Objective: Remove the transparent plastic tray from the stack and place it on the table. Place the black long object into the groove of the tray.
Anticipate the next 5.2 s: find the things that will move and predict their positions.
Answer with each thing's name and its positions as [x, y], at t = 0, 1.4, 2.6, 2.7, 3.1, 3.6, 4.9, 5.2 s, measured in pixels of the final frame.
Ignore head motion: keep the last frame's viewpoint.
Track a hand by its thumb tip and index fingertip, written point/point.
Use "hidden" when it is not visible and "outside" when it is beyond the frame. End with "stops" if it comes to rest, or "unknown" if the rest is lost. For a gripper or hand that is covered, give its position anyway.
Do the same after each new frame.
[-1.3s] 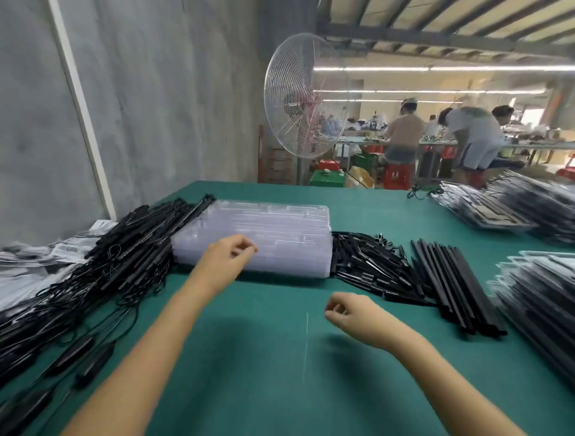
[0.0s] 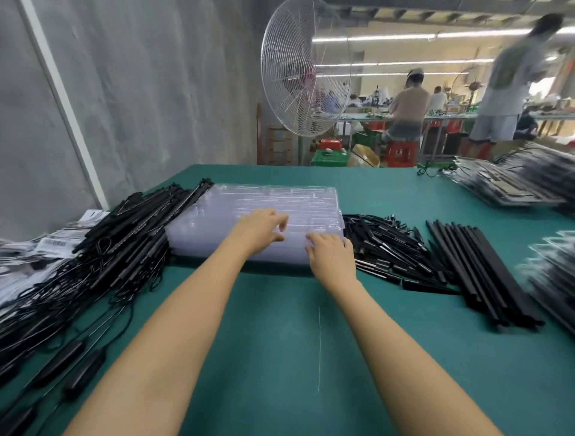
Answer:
clear plastic clamshell tray: [262, 209] [296, 267] [306, 354] [305, 354] [302, 341] [324, 338] [325, 348] [325, 348]
long black rod: hidden hidden hidden hidden hidden hidden [340, 287] [340, 273]
left hand: [284, 235]/[279, 228] [289, 295]/[326, 289] [229, 300]/[229, 286] [228, 301]/[230, 287] [212, 281]/[224, 265] [234, 280]/[227, 268] [259, 291]/[264, 294] [257, 284]/[261, 284]
right hand: [311, 240]/[309, 235] [356, 264]/[350, 248] [402, 321]/[393, 308] [400, 319]/[394, 309] [400, 317]/[392, 302] [469, 283]/[473, 281] [428, 274]/[419, 282] [437, 258]/[427, 260]

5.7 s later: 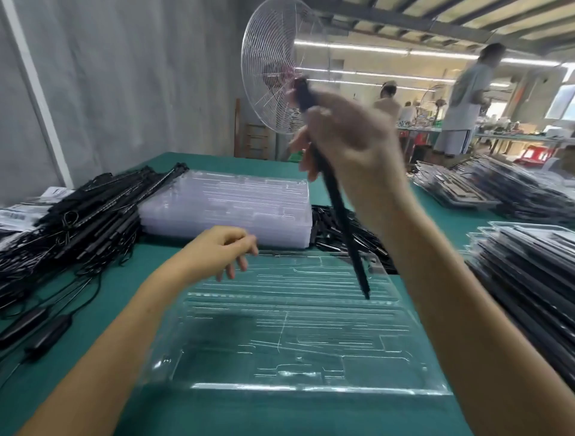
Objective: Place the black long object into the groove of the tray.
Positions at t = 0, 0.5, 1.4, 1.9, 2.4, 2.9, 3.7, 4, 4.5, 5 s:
clear plastic clamshell tray: [292, 315] [298, 311] [286, 317] [292, 315] [277, 287] [279, 287] [277, 287] [277, 287] [286, 286] [285, 280]
long black rod: [337, 198] [316, 314] [288, 311] [286, 283] stops
short black pointed stake: hidden hidden hidden hidden hidden [388, 238] [319, 312] [318, 311] [324, 309] [324, 309]
left hand: [253, 241]/[256, 255] [212, 275]/[218, 282] [219, 301]/[215, 297] [216, 287]/[197, 270] [195, 265]/[185, 252] [199, 265]/[193, 252] [202, 264]/[194, 252] [200, 261]/[192, 246] [194, 259]/[189, 238] [164, 245]/[176, 243]
right hand: [310, 111]/[294, 82] [233, 288]/[231, 280] [347, 318]/[348, 314] [398, 288]/[407, 295] [396, 259]/[384, 256] [389, 241]/[391, 223] [326, 312]/[333, 306] [323, 306]/[330, 304] [328, 294]/[340, 300] [309, 278]/[332, 292]

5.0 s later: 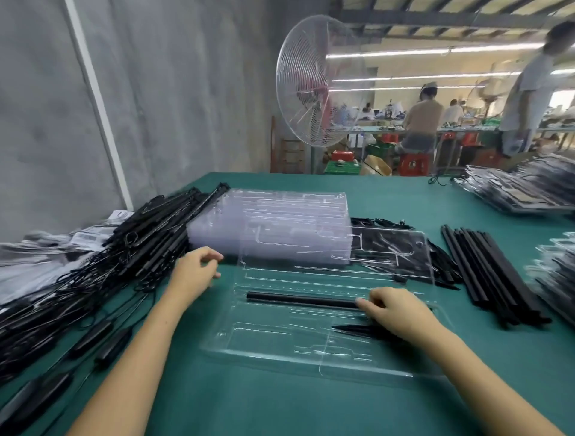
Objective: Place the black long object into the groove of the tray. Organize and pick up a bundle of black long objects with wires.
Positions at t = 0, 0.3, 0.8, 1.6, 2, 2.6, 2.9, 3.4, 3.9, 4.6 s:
bundle of black bars with cable: hidden hidden hidden [152, 220] [155, 227] [164, 215] [128, 136] [163, 124] [226, 197] [221, 218]
left hand: [211, 262]/[222, 260] [173, 248]/[158, 233] [165, 250]/[149, 246] [144, 237]/[138, 244] [162, 232]/[153, 247] [169, 224]/[166, 216] [148, 151]/[127, 144] [180, 134]/[174, 132] [175, 191]/[181, 192] [126, 181]/[121, 190]
right hand: [353, 297]/[379, 312] [360, 294]/[379, 312] [361, 297]/[383, 311] [349, 289]/[367, 295] [264, 264]/[271, 270] [262, 266]/[267, 271] [261, 267]/[266, 272] [209, 185]/[224, 177] [222, 169]/[217, 174] [197, 196]/[201, 196]

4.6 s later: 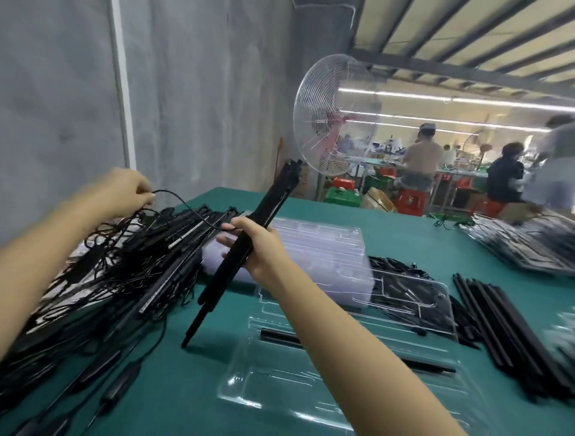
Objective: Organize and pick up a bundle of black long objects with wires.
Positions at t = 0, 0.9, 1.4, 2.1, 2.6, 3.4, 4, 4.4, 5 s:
bundle of black bars with cable: [244, 247] [206, 256] [217, 266] [219, 272] [208, 271] [204, 276] [211, 273] [211, 279] [218, 276]
left hand: [151, 197]/[145, 206] [179, 225]/[191, 225] [183, 264]/[185, 262] [177, 259]/[169, 256] [157, 242]/[179, 220] [152, 236]/[154, 241] [121, 242]/[125, 257] [98, 224]/[92, 235] [74, 285]/[68, 262]
right hand: [228, 225]/[232, 225] [199, 232]/[211, 233] [207, 244]/[215, 244] [210, 247]/[215, 248] [198, 247]/[210, 245] [197, 248]/[207, 242] [201, 242]/[212, 242] [203, 249]/[212, 245] [211, 245]/[221, 244]

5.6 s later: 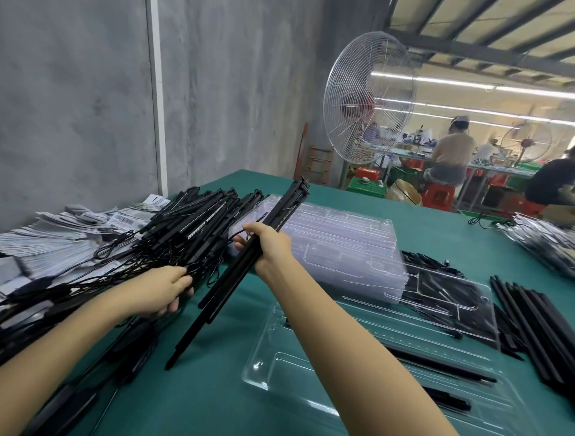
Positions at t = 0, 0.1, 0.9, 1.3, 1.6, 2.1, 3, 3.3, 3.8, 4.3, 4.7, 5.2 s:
bundle of black bars with cable: [244, 263] [245, 262] [230, 262] [226, 253] [225, 262] [231, 255] [241, 234] [256, 235] [275, 220] [281, 232] [306, 233] [303, 255]
left hand: [189, 276]/[188, 292] [193, 273]/[194, 280] [163, 203]/[166, 193] [215, 202]/[175, 171] [206, 200]/[187, 202] [173, 219]/[198, 222] [173, 267]/[157, 301] [148, 256]/[161, 275] unknown
right hand: [238, 230]/[246, 228] [239, 228]/[247, 228] [227, 227]/[236, 226] [213, 224]/[225, 224] [210, 235]/[213, 228] [232, 232]/[247, 220] [243, 211]/[247, 204] [259, 208]/[263, 200] [283, 197]/[290, 189] [288, 208]/[296, 200] [309, 212]/[314, 205] [281, 215]/[272, 213]

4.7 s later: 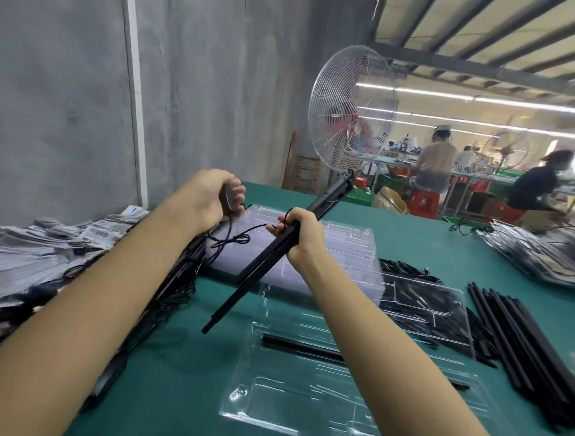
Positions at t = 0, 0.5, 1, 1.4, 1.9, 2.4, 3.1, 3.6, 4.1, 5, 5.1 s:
bundle of black bars with cable: [280, 245] [278, 267] [290, 274] [263, 286] [240, 292] [260, 301] [285, 233] [365, 198] [435, 263] [556, 245] [564, 252]
left hand: [235, 183]/[242, 184] [243, 196]/[244, 204] [181, 273]/[182, 266] [189, 229]/[190, 234] [212, 249]/[200, 287] [182, 234]/[184, 244] [253, 205]/[254, 162] [271, 285]/[266, 276] [232, 141]/[238, 134] [522, 410]/[542, 377] [541, 418]/[556, 384]
right hand: [284, 223]/[289, 216] [255, 227]/[246, 225] [260, 236]/[263, 236] [217, 269]/[224, 265] [216, 254]/[215, 250] [227, 266]/[233, 262] [293, 176]/[304, 174] [384, 147]/[386, 147] [396, 209]/[392, 213] [541, 246]/[543, 239] [537, 251]/[545, 244]

